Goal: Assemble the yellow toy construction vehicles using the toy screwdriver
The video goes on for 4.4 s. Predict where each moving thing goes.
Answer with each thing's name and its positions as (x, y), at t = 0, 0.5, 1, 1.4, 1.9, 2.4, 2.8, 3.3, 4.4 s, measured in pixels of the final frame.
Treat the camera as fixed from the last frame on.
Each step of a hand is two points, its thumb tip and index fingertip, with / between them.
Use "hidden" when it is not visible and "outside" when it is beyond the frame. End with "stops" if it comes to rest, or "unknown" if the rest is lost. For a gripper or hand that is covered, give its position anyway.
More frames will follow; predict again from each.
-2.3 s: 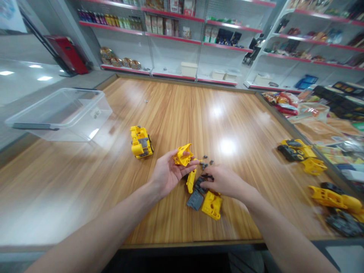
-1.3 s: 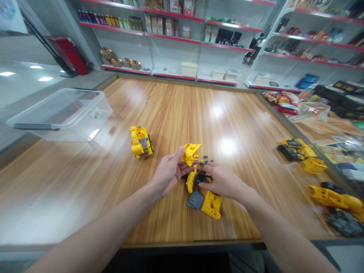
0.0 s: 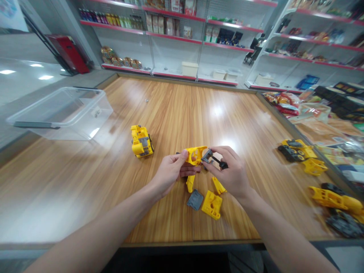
yellow toy cab: (195, 155) (196, 156) (201, 155) (205, 161) (204, 159) (201, 160) (199, 155) (204, 161) (202, 162)
black toy screwdriver: (220, 162) (219, 164) (218, 164) (220, 162) (219, 155) (223, 170) (224, 166) (220, 170) (218, 171)
left hand: (188, 152)/(195, 160) (192, 155)/(198, 164) (197, 161)/(201, 161) (199, 167)/(202, 165) (198, 169)/(202, 168) (196, 167)/(202, 163) (191, 164)/(197, 162) (193, 167)/(200, 165) (197, 172)/(197, 152)
right hand: (209, 162)/(210, 150) (207, 164)/(209, 153) (205, 165)/(207, 155) (207, 163)/(208, 160) (211, 155)/(219, 164) (215, 158)/(212, 159) (215, 154)/(214, 159) (210, 160)/(210, 163) (210, 160)/(209, 166)

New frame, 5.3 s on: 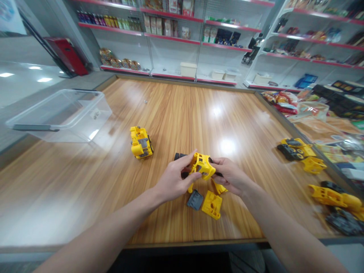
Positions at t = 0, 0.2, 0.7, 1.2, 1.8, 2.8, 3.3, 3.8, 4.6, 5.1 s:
yellow toy cab: (202, 165) (199, 169) (201, 168) (200, 166) (186, 156) (182, 151) (181, 152) (192, 163) stops
black toy screwdriver: (218, 174) (216, 177) (216, 176) (218, 167) (220, 158) (211, 166) (211, 165) (220, 158) (218, 161) (218, 161)
dark gray cab interior piece: hidden hidden hidden hidden (188, 157) (184, 151) (183, 151) hidden hidden hidden
left hand: (201, 177)/(200, 152) (204, 189)/(201, 151) (196, 177)/(200, 156) (193, 174)/(199, 161) (186, 156)/(192, 160) (184, 150)/(191, 159) (186, 151)/(193, 159) (187, 167)/(193, 161) stops
right hand: (206, 162)/(206, 170) (204, 169)/(206, 174) (204, 170)/(205, 175) (202, 174)/(203, 176) (214, 157)/(212, 159) (206, 168)/(203, 168) (205, 168)/(202, 168) (209, 160)/(206, 161) (205, 164)/(203, 161) (204, 164)/(205, 166)

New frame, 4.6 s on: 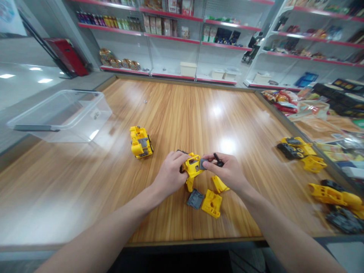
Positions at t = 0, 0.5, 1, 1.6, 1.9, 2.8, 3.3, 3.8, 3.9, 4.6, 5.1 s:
black toy screwdriver: (218, 160) (217, 160) (215, 162) (214, 166) (215, 167) (207, 168) (205, 171) (217, 167) (216, 167) (217, 167) (209, 167)
small gray roof plate: (202, 163) (200, 165) (199, 166) (199, 168) (199, 169) (192, 160) (194, 162) (196, 165) (196, 166) (197, 164) (196, 163)
left hand: (187, 168)/(194, 161) (186, 167)/(194, 161) (189, 168)/(195, 162) (193, 170)/(197, 164) (195, 171)/(196, 167) (189, 165)/(192, 156) (189, 165)/(192, 157) (190, 168)/(195, 160) (191, 169)/(196, 161) (189, 168)/(194, 161) (185, 165)/(193, 157)
right hand: (204, 163)/(203, 160) (204, 163)/(205, 165) (203, 163)/(206, 165) (204, 164)/(204, 162) (205, 165)/(204, 164) (203, 169)/(202, 170) (201, 171)/(200, 171) (203, 169)/(201, 165) (203, 169)/(200, 165) (210, 168)/(208, 165) (207, 169)/(203, 165)

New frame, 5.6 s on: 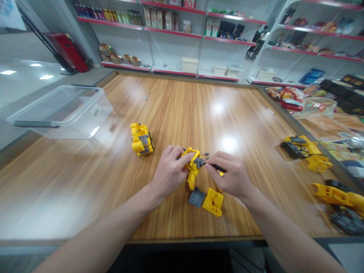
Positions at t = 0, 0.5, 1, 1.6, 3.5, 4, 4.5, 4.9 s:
yellow toy cab: (192, 160) (193, 161) (194, 161) (196, 160) (189, 152) (193, 157) (197, 162) (198, 166)
black toy screwdriver: (215, 167) (215, 167) (217, 168) (221, 167) hidden (209, 161) (221, 161) (219, 171)
small gray roof plate: (198, 162) (199, 163) (200, 163) (200, 161) (191, 152) (194, 157) (199, 162) (201, 167)
gray toy screw: (201, 162) (202, 163) (202, 163) (203, 163) (241, 225) stops
gray toy screw: hidden hidden hidden hidden hidden hidden (206, 155) (204, 168)
left hand: (185, 164)/(195, 157) (186, 164)/(195, 159) (187, 165)/(195, 157) (188, 165)/(194, 158) (191, 159)/(188, 152) (188, 162)/(191, 155) (188, 165)/(194, 159) (191, 167)/(197, 163)

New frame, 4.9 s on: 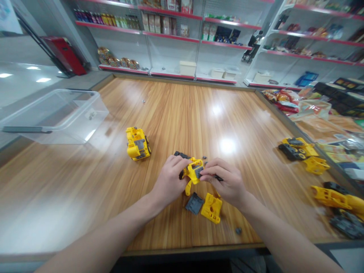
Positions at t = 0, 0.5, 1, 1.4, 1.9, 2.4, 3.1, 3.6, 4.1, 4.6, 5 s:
black toy screwdriver: (217, 177) (223, 172) (218, 176) (216, 178) (216, 177) (216, 177) (214, 179) stops
right hand: (203, 178)/(202, 174) (215, 174)/(215, 170) (210, 178)/(207, 173) (209, 177)/(205, 175) (209, 178)/(207, 176) (208, 179)/(207, 176) (208, 180)/(206, 180) (208, 181)/(205, 180) (208, 180)/(205, 180) (207, 179)/(206, 183) (207, 180)/(207, 183)

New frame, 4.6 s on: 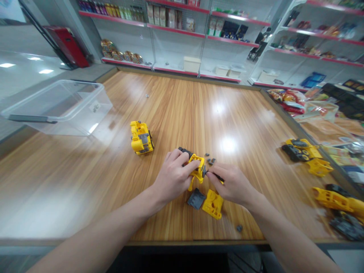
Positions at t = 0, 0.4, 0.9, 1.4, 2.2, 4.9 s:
yellow toy cab: (197, 168) (197, 167) (197, 168) (198, 168) (198, 168) (192, 158)
small gray roof plate: (204, 171) (204, 171) (204, 171) (204, 171) (205, 173) (199, 159)
gray toy screw: (205, 172) (205, 172) (205, 172) (206, 172) (206, 173) (199, 159)
left hand: (192, 169)/(199, 165) (192, 169)/(198, 165) (192, 169)/(198, 165) (193, 170)/(198, 163) (197, 171)/(199, 167) (190, 162)/(189, 158)
right hand: (210, 176)/(209, 179) (210, 176)/(210, 180) (209, 177)/(209, 181) (211, 178)/(209, 178) (209, 176)/(214, 185) unknown

